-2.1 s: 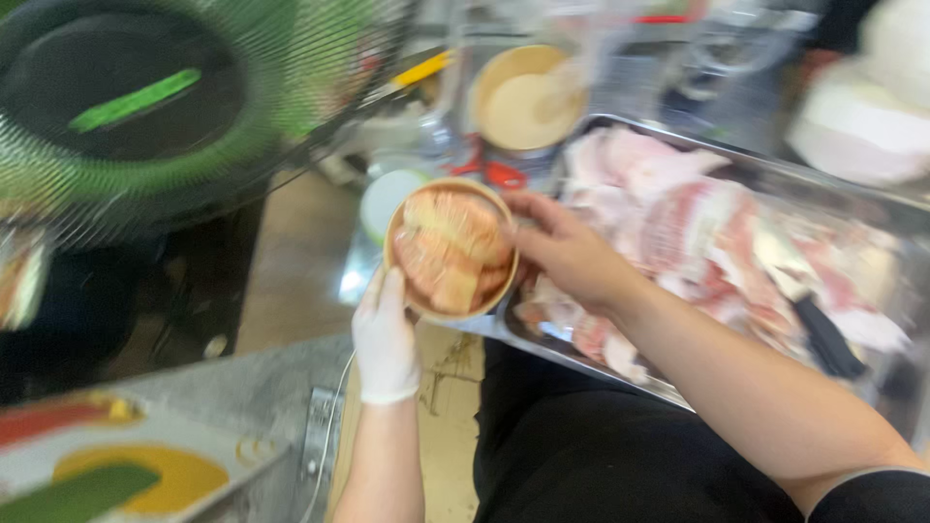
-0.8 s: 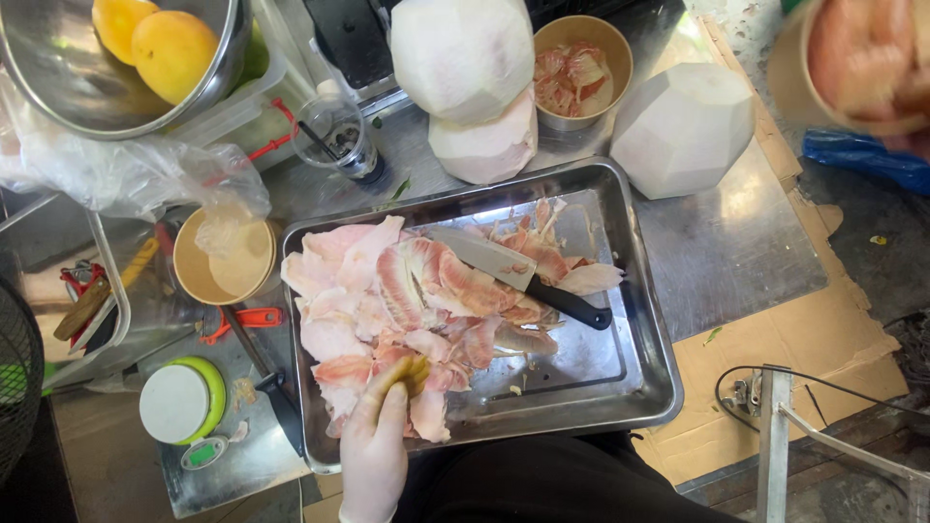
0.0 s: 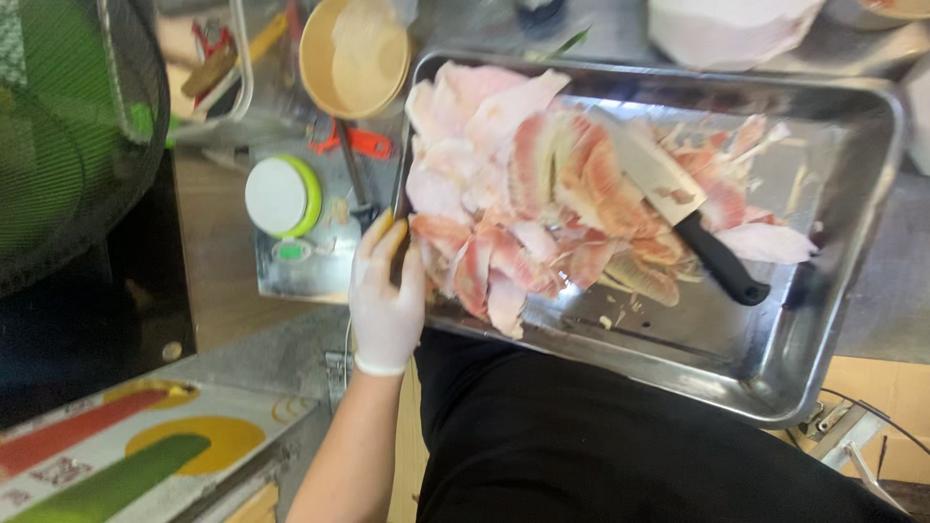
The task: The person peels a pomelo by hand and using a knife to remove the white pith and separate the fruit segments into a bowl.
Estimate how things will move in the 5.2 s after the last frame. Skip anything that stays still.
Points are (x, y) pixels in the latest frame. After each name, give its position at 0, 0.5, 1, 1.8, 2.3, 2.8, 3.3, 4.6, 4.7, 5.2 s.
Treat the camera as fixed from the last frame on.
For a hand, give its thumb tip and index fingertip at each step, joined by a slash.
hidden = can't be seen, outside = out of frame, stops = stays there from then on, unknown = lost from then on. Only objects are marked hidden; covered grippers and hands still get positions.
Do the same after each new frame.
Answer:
empty paper bowl: (353, 55) (353, 55) (353, 55) (347, 86) (235, 222) (247, 218) stops
pomelo piece with white pith: (574, 171) (574, 171) (574, 171) (574, 171) (574, 171) (544, 185) (567, 249) (569, 251) (569, 252) (560, 267)
left hand: (414, 259)/(400, 231) (497, 278)/(485, 243) (358, 173)/(351, 165) (298, 103)/(291, 101) (198, 246)/(192, 239) (195, 256)/(169, 255) (546, 292)/(517, 205) (538, 326)/(503, 217) (536, 321)/(505, 219) (520, 284)/(515, 228)

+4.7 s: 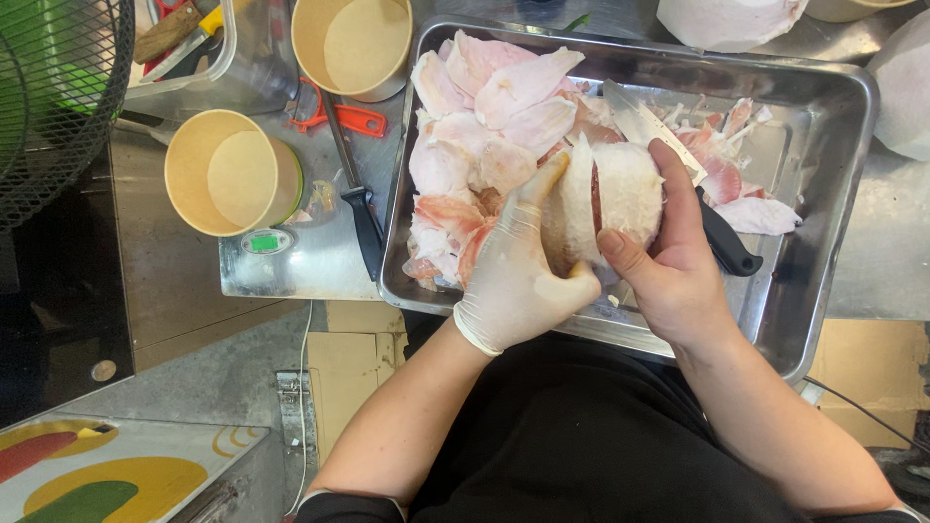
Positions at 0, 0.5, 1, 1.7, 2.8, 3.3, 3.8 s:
pomelo piece with white pith: (604, 200) (591, 218) (585, 225) (581, 243) (561, 224) (571, 224) (575, 262)
left hand: (580, 267)/(556, 156) (563, 229)/(553, 174) (561, 274)/(558, 171) (554, 253)/(557, 189) (582, 275)/(541, 196) (567, 260)/(546, 175) (555, 295)/(545, 232)
right hand: (604, 239)/(649, 150) (600, 265)/(646, 171) (578, 287)/(635, 164) (587, 308)/(626, 184) (572, 236)/(594, 169) (569, 240)/(589, 174) (568, 287)/(562, 231)

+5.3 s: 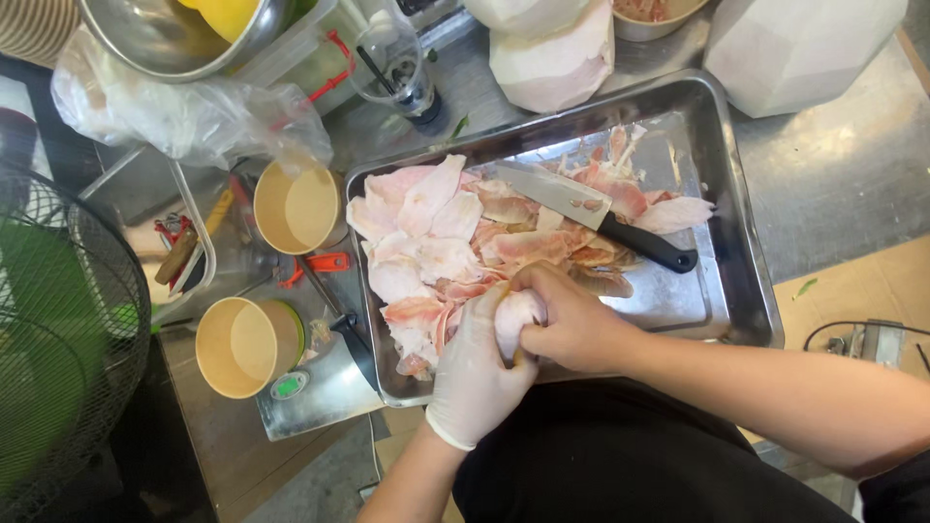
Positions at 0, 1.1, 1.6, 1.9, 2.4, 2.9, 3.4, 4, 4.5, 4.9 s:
pomelo piece with white pith: (516, 320) (475, 286) (426, 322) (428, 322) (460, 289) (457, 285) (454, 302) (473, 318) (422, 338) (430, 308)
pink pomelo wedge with membrane: hidden hidden (546, 251) (528, 314) (551, 297) stops
left hand: (526, 346)/(500, 286) (468, 306)/(445, 260) (377, 307)/(397, 268) (379, 308)/(391, 261) (408, 325)/(412, 282) (465, 325)/(443, 268) (478, 328)/(453, 278) (492, 347)/(448, 284) (390, 335)/(417, 296) (424, 317)/(410, 282)
right hand: (525, 335)/(516, 287) (478, 295)/(474, 249) (546, 216)/(520, 199) (514, 285)/(495, 263) (505, 286)/(484, 244) (483, 309)/(467, 251) (482, 296)/(475, 281) (509, 304)/(504, 297) (531, 284)/(525, 286) (465, 328)/(456, 289)

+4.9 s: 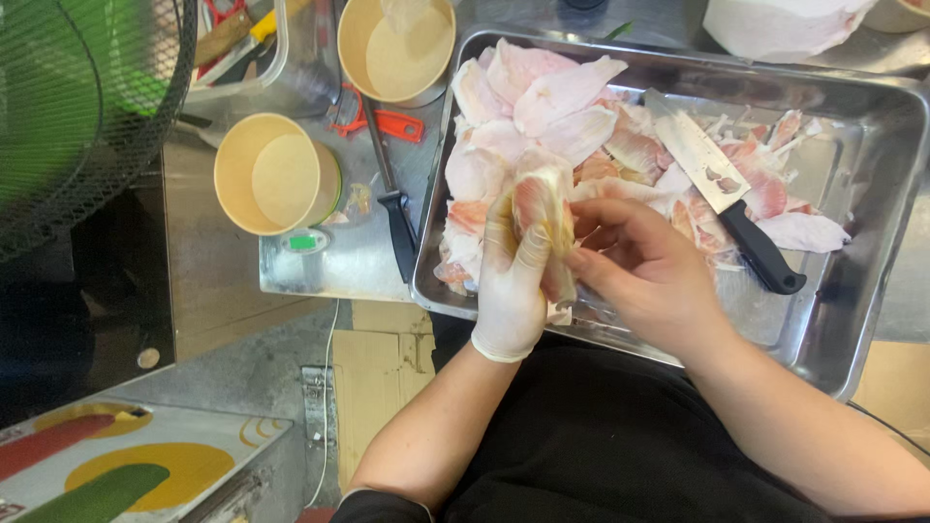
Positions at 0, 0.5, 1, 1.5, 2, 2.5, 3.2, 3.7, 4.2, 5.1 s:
pomelo piece with white pith: (543, 218) (558, 231) (553, 233) (558, 232) (564, 200) (576, 188) (572, 190) (577, 198) (573, 189) (557, 186)
left hand: (537, 225)/(525, 180) (574, 240)/(553, 196) (559, 240)/(548, 200) (574, 238)/(554, 197) (526, 173)/(576, 159) (563, 174)/(565, 122) (593, 210)/(567, 141) (601, 220)/(573, 152) (584, 201)/(562, 150) (543, 170)/(542, 135)
right hand: (581, 256)/(584, 209) (589, 255)/(586, 218) (581, 251)/(581, 216) (596, 235)/(592, 216) outside (925, 40)/outside (606, 254)/(602, 209) (608, 254)/(605, 214) (606, 245)/(612, 204) (595, 226)/(593, 215)

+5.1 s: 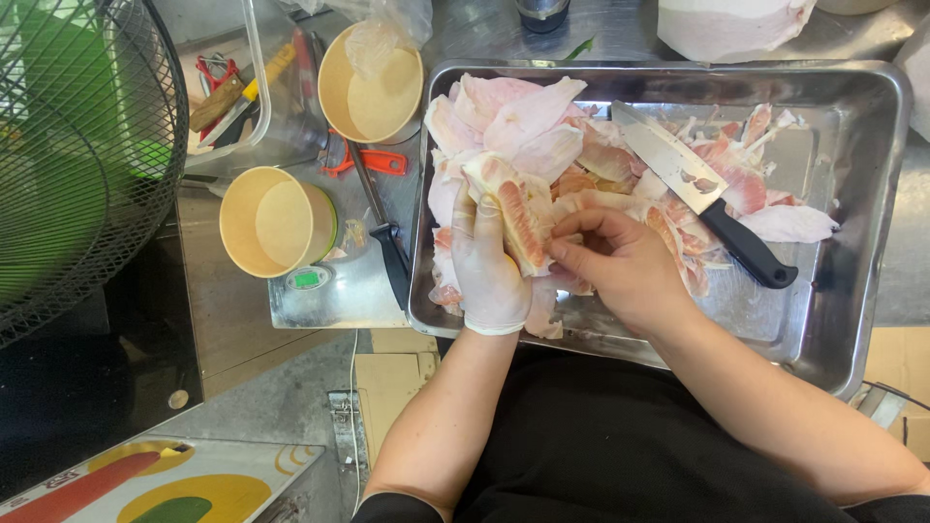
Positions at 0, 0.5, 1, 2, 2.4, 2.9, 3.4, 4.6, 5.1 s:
pomelo piece with white pith: (514, 215) (496, 230) (518, 203) (560, 207) (566, 213) (553, 220) (502, 253) (510, 272) (505, 267)
left hand: (496, 203)/(493, 169) (459, 206)/(494, 181) (482, 193)/(519, 170) (543, 190)/(557, 164) (553, 191)/(564, 166) (527, 199)/(567, 189) (477, 234)/(515, 227) (481, 248)/(511, 222) (478, 249)/(507, 224)
right hand: (557, 247)/(555, 237) outside unknown

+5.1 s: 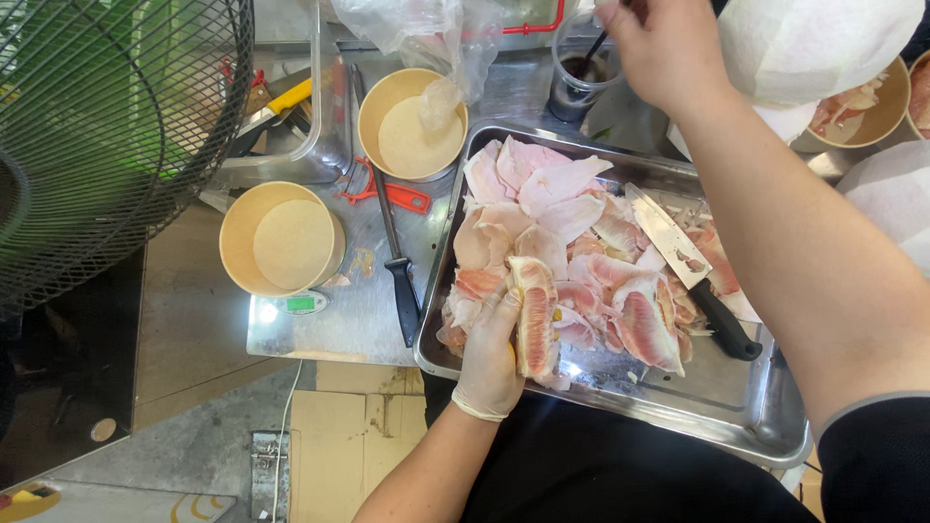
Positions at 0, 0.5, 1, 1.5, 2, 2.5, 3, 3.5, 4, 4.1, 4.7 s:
pomelo piece with white pith: (533, 317) (526, 323) (515, 332) (497, 317) (482, 299) (469, 299) (496, 290) (507, 290) (554, 278) (548, 278) (545, 270)
black-handled kitchen knife: (692, 272) (692, 272) (692, 272) (692, 272) (692, 272) (692, 272) (692, 272) (692, 272) (698, 273) (718, 272) (613, 370)
clear plastic cup of dark drink: (584, 67) (611, 86) (622, 407) (667, 414) (673, 422) (658, 382) (583, 74) (558, 101) stops
black drinking straw: (597, 46) (617, 48) (622, 146) (630, 266) (639, 417) (610, 184) (594, 58) hidden hidden hidden hidden
left hand: (512, 295)/(539, 278) (507, 299)/(533, 283) (493, 305)/(520, 289) (468, 293)/(502, 282) (469, 294)/(451, 255) (487, 308)/(431, 264) (482, 303)/(470, 271) (481, 271)/(511, 258) (532, 265)/(552, 231) (528, 264)/(548, 228) (547, 267)/(540, 219)
right hand: (598, 16)/(613, 13) (581, 126)/(611, 38) (631, 451)/(601, 375) (621, 427)/(630, 365) (627, 434)/(645, 367) (658, 400)/(640, 374) (580, 84)/(599, 36) (647, 172)/(670, 119) (715, 324)/(725, 272) (726, 324)/(742, 270) (626, 411)/(627, 323)

